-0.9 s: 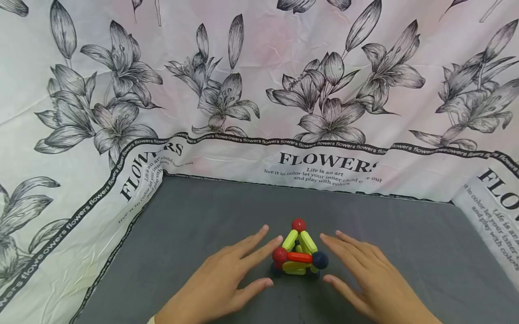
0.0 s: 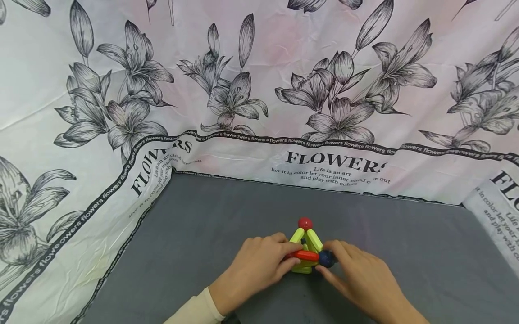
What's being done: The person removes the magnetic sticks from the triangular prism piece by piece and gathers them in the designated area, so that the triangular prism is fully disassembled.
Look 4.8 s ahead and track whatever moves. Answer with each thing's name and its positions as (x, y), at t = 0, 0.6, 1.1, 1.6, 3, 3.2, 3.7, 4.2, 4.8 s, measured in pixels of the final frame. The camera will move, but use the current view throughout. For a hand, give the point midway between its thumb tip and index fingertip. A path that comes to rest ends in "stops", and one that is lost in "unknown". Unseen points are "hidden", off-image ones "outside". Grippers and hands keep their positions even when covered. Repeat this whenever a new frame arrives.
dark blue magnetic ball: (326, 258) (325, 260) (325, 261) (325, 262) hidden hidden (334, 267) (343, 263) (354, 258)
right hand: (323, 261) (326, 262) (325, 264) (327, 262) (327, 267) (329, 268) (328, 266) (331, 267) (343, 252)

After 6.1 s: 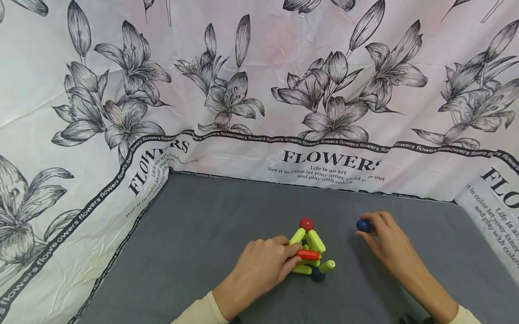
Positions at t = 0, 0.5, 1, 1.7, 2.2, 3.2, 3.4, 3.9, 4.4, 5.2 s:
dark blue magnetic ball: (364, 225) (358, 219) (353, 219) (352, 217) (354, 213) stops
right hand: (362, 225) (358, 218) (352, 218) (351, 216) (354, 211) (360, 205) (365, 210) (364, 216) (350, 222) (334, 262)

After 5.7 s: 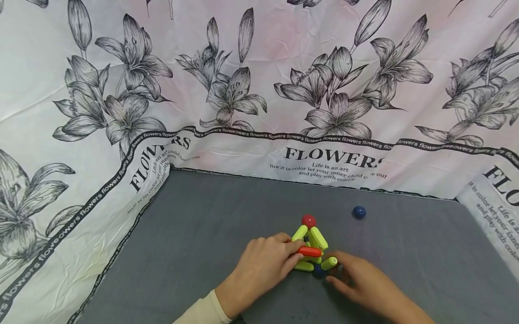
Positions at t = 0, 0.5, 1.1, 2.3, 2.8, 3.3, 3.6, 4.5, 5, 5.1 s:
short lime green magnetic stick: (328, 263) (329, 263) (329, 265) (351, 220) (341, 206) (332, 196) stops
right hand: (327, 270) (324, 267) (324, 267) (355, 223) (346, 208) (337, 197) (336, 192) (332, 202) (323, 240) (322, 247)

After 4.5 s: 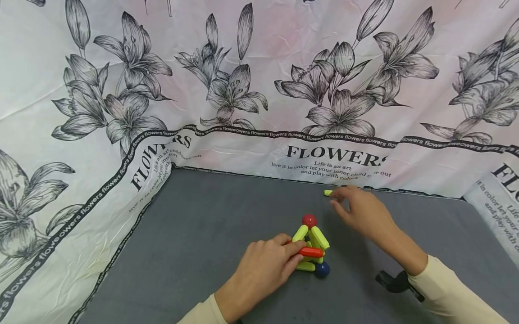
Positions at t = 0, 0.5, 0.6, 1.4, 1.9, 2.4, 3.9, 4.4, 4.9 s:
short red magnetic stick: (311, 253) (311, 253) (311, 253) (307, 252) (306, 253) (304, 256) (341, 208) (333, 200) (329, 199)
left hand: (308, 251) (307, 251) (307, 248) (300, 256) stops
right hand: (334, 201) (325, 239) (323, 247) (306, 255) (304, 256) (302, 258) (343, 211) (339, 202) (336, 200)

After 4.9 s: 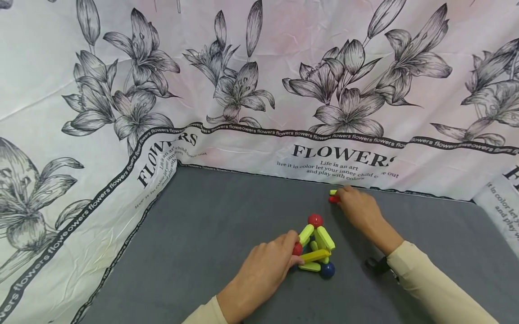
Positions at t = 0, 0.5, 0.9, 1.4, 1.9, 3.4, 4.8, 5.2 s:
short lime green magnetic stick: (326, 238) (326, 238) (326, 238) (326, 238) (326, 238) (327, 238) (345, 220) (344, 215)
right hand: (341, 201) (341, 199) (341, 199) (344, 199) (331, 215) (324, 232) (343, 220) (346, 216)

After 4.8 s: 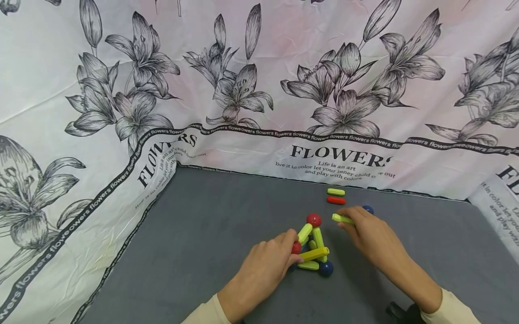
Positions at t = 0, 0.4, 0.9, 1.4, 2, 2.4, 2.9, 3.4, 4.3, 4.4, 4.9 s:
short lime green magnetic stick: (342, 219) (342, 214) (337, 210) stops
long yellow magnetic stick: (314, 255) (314, 255) (314, 255) (314, 255) (314, 255) (314, 255) (313, 257) (308, 272) (301, 270) (301, 269) (342, 257)
right hand: (341, 219) (344, 216) (340, 211) (339, 209) (340, 209) (333, 221) (322, 259) (309, 272) (301, 269) (302, 268) (335, 257)

